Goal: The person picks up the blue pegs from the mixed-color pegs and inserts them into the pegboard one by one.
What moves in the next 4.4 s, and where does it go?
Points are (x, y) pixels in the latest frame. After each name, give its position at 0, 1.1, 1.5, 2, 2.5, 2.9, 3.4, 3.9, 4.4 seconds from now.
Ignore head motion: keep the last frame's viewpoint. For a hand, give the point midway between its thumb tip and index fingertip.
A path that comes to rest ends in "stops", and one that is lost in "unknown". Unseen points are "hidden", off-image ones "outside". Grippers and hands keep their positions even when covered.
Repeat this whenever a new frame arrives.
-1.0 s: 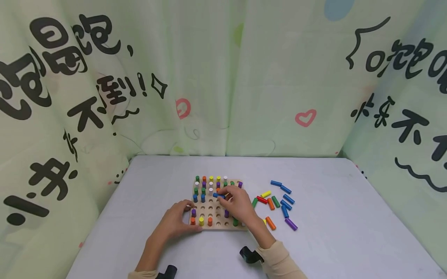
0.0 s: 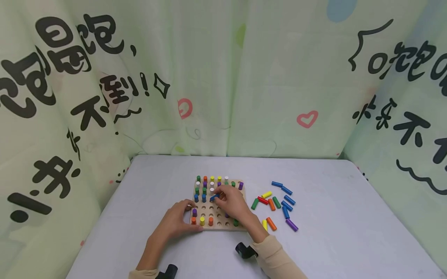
right hand: (220, 195) (219, 194) (221, 195) (231, 195) (242, 195) (250, 196) (259, 197) (269, 198) (275, 197)

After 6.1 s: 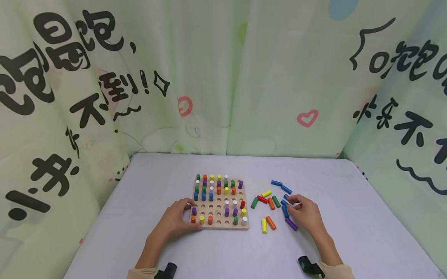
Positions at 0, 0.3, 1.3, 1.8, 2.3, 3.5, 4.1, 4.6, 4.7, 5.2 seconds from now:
blue wooden peg: (285, 203) (285, 203) (285, 202) (282, 200) (274, 199) (253, 196) (244, 195) (238, 195) (237, 194) (233, 193)
right hand: (291, 202) (292, 204) (292, 203) (288, 201) (280, 200) (261, 197) (250, 196) (244, 195) stops

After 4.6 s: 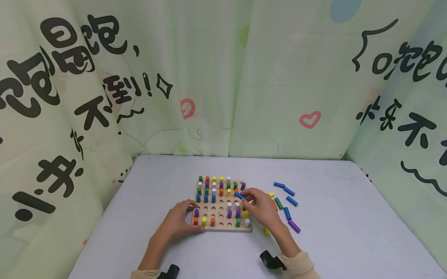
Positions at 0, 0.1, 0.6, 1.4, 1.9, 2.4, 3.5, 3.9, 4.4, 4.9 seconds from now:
blue wooden peg: (240, 196) (239, 195) (235, 195) (230, 197) (226, 198) (223, 199) stops
right hand: (246, 197) (246, 197) (243, 196) (238, 196) (234, 196) (230, 196) (232, 195) (236, 197) (244, 199) (253, 198)

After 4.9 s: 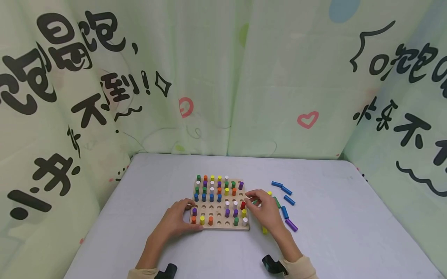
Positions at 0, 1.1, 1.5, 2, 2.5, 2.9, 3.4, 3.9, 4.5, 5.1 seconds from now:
blue wooden peg: (289, 200) (289, 200) (289, 200) (289, 200) (289, 200) (289, 200) (289, 200) (288, 200) (285, 200) (277, 198)
right hand: (251, 197) (272, 193) (280, 195) (288, 198) (292, 199) (295, 199) (294, 200) (295, 201) (292, 200) (283, 199)

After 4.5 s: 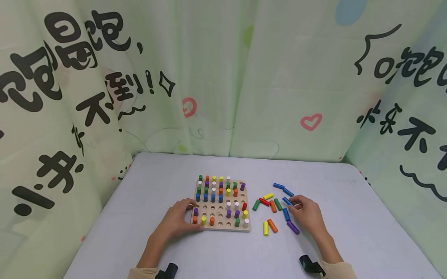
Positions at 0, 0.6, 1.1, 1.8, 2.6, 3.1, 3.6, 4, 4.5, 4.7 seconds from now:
blue wooden peg: (287, 201) (279, 199) (269, 199) (257, 203) (247, 198) (240, 196) (231, 199) stops
right hand: (293, 202) (285, 201) (275, 200) (263, 199) (254, 193) (247, 193) (238, 194) (235, 195) stops

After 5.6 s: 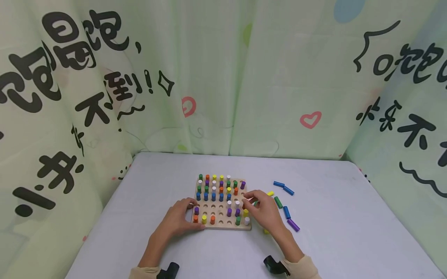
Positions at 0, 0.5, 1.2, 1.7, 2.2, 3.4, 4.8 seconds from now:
blue wooden peg: (287, 212) (287, 212) (287, 212) (287, 212) (287, 211) (287, 210) (260, 200)
right hand: (249, 198) (260, 203) (277, 208) (289, 211) (291, 212) (293, 211) (267, 201)

